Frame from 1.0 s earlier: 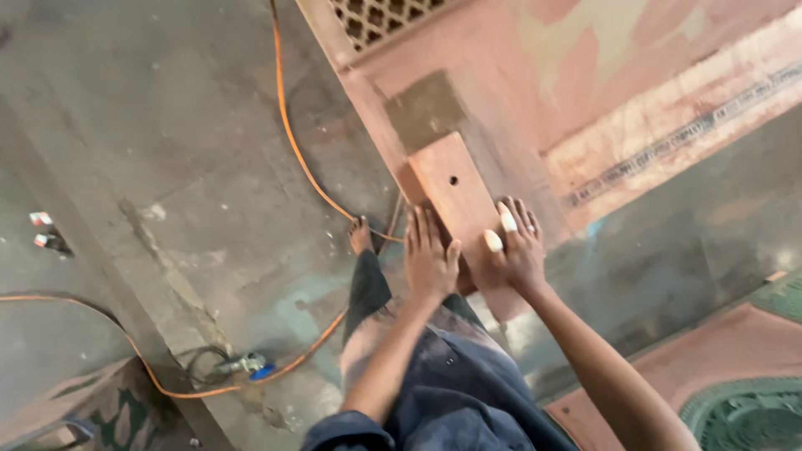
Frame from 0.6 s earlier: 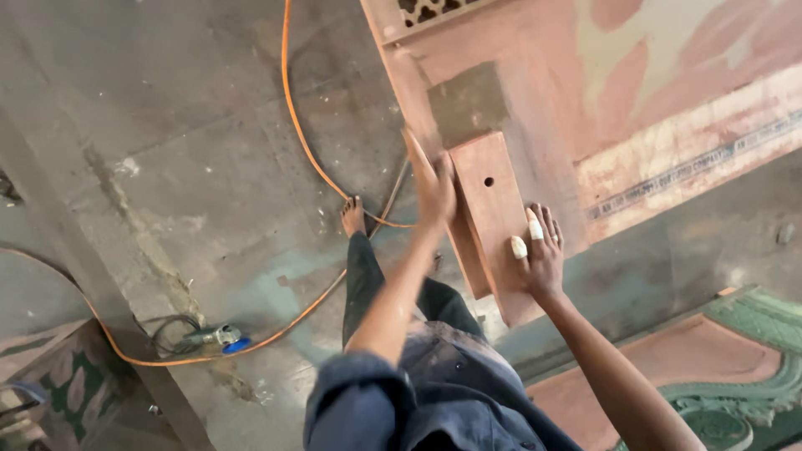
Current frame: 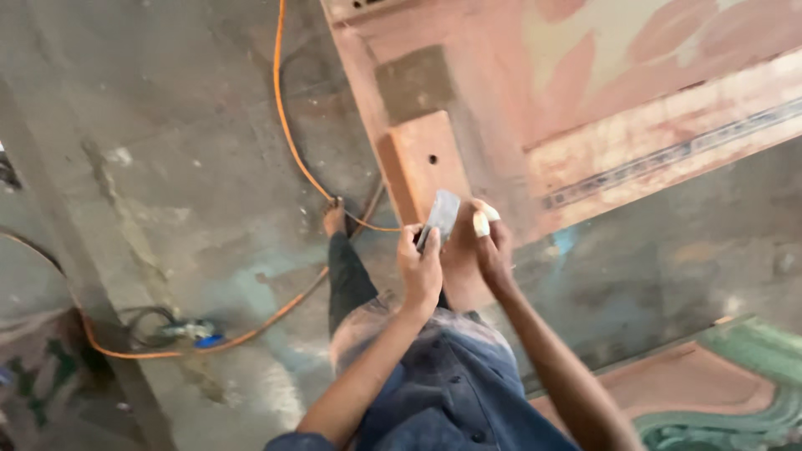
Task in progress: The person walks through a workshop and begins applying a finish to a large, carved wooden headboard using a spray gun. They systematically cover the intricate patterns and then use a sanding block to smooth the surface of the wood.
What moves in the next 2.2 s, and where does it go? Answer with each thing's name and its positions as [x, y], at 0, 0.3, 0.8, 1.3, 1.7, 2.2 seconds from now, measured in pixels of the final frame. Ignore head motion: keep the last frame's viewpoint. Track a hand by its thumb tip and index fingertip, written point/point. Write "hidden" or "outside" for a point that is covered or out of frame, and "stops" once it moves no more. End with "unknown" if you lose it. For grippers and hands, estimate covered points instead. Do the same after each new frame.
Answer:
grey-brown sandpaper piece: [440, 217] [527, 209] [482, 209] [477, 187] [464, 162] [523, 152]
left hand: [436, 231]/[434, 230] [507, 231]/[500, 228] [455, 204]/[433, 186] stops
right hand: [478, 215]/[481, 193] [530, 218]/[532, 197] [484, 225]/[474, 192] [486, 210]/[482, 183] [467, 184]/[468, 151] [482, 177]/[490, 145]

